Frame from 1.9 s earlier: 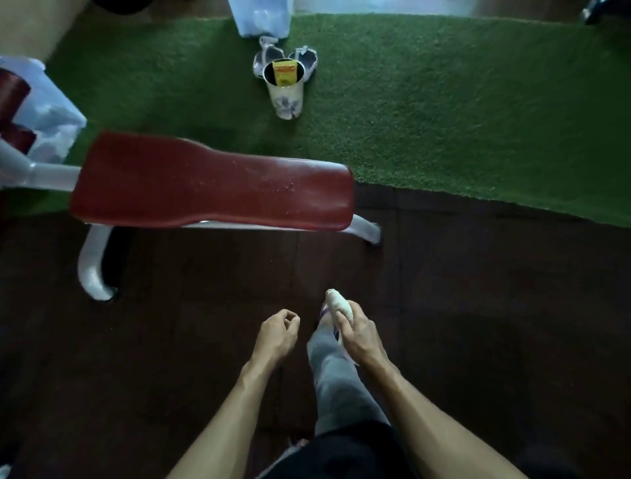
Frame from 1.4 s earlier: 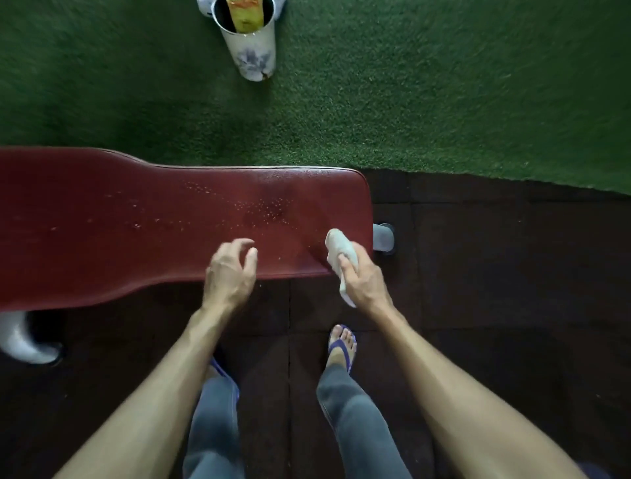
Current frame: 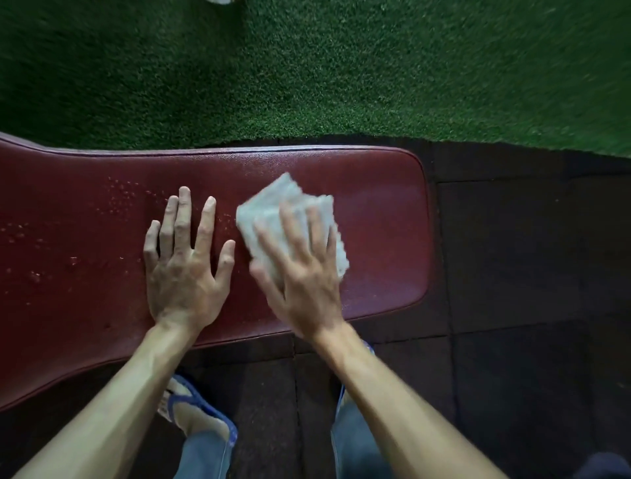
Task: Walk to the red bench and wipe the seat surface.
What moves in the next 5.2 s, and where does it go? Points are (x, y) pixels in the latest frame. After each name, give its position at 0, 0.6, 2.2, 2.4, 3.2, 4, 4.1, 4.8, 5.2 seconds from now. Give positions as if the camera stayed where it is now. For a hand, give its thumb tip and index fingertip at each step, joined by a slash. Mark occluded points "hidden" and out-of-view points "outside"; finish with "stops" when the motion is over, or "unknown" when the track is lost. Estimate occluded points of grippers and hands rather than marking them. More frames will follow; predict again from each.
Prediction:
white towel: (290, 225) (311, 244) (228, 199) (254, 272) (92, 251) (70, 228) (54, 297) outside outside
left hand: (225, 242)/(202, 202) (225, 242)/(202, 201) (249, 210)/(237, 176) (268, 292)/(267, 257) (110, 255)/(111, 219) (87, 240)/(92, 209) (66, 309)/(74, 275) outside outside
right hand: (256, 259)/(264, 222) (286, 270)/(290, 233) (348, 242)/(377, 213) (338, 244)/(356, 211) (260, 259)/(279, 216) (168, 249)/(183, 213) (157, 254)/(171, 219) (53, 253)/(85, 216) outside/(6, 218)

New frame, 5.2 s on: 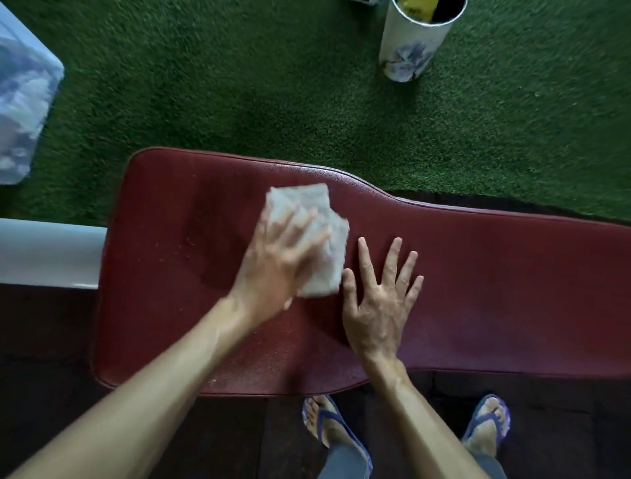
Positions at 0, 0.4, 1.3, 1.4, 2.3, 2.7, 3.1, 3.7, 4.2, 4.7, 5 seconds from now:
white towel: (309, 239) (196, 224) (229, 229) (232, 307) (203, 297) (304, 288) (307, 213) (340, 263) (437, 311) (481, 253) (454, 341)
left hand: (312, 259)/(323, 230) (210, 228)/(217, 203) (239, 247)/(242, 217) (236, 324)/(249, 296) (213, 302)/(220, 274) (311, 304)/(315, 277) (323, 211)/(320, 190) (350, 270)/(350, 247) (446, 329)/(449, 303) (498, 269)/(490, 244) (460, 361)/(465, 334)
right hand: (351, 274)/(366, 243) (350, 273)/(366, 242) (349, 274)/(366, 241) (349, 274)/(367, 242) (350, 274)/(368, 241) (370, 292)/(379, 254) (412, 304)/(414, 267) (468, 303)/(470, 267) (517, 301)/(520, 268) (539, 304)/(546, 271) (564, 314)/(570, 278)

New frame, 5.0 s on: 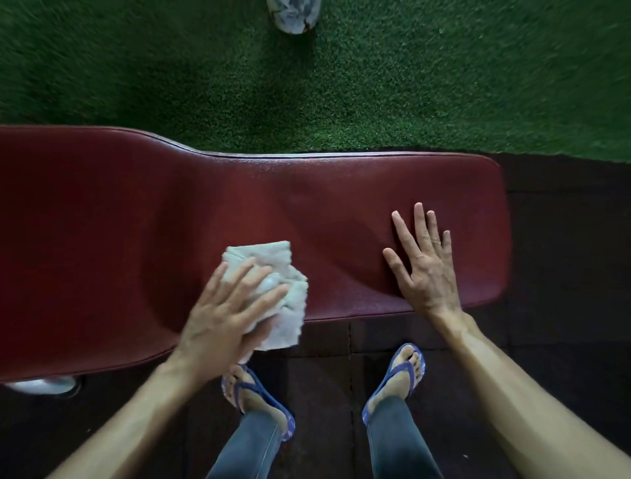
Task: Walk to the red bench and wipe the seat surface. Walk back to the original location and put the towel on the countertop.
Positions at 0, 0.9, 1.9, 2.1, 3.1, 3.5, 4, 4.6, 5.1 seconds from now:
white towel: (266, 292) (329, 211) (452, 249) (474, 207) (421, 231) (420, 232) (449, 247) outside outside
left hand: (271, 312)/(281, 284) (344, 218)/(340, 199) (337, 220)/(334, 186) (336, 220)/(333, 186) (335, 220)/(333, 186) (335, 220)/(332, 187) (354, 233)/(340, 212) outside outside
right hand: (389, 251)/(398, 214) (441, 248)/(451, 212) (426, 254)/(443, 229) (451, 183)/(484, 179) (378, 255)/(410, 211) (386, 247)/(411, 214) (453, 258)/(453, 247) outside outside

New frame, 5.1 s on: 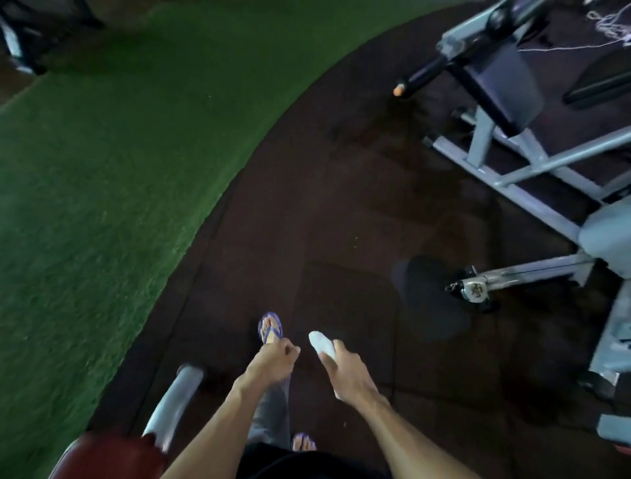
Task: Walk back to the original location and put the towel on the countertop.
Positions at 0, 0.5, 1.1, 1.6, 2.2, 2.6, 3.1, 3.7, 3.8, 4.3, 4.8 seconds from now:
white towel: (323, 348) (333, 167) (362, 44) outside outside outside outside outside outside outside outside
left hand: (294, 347)/(291, 355) (310, 166)/(306, 178) (342, 44)/(340, 54) outside outside outside outside outside outside outside outside
right hand: (321, 349)/(333, 357) (332, 162)/(339, 176) (362, 38)/(365, 51) outside outside outside outside outside outside outside outside

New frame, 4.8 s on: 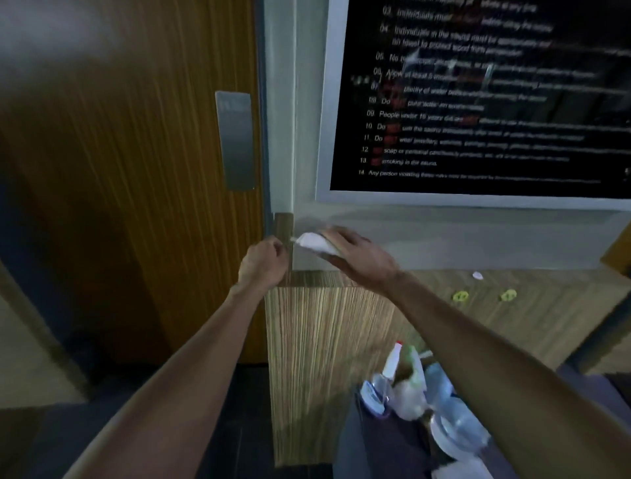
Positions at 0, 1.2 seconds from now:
white towel: (317, 244) (323, 269)
left hand: (285, 247)/(286, 248) (283, 265)/(281, 256)
right hand: (321, 250)/(318, 227) (318, 291)/(306, 260)

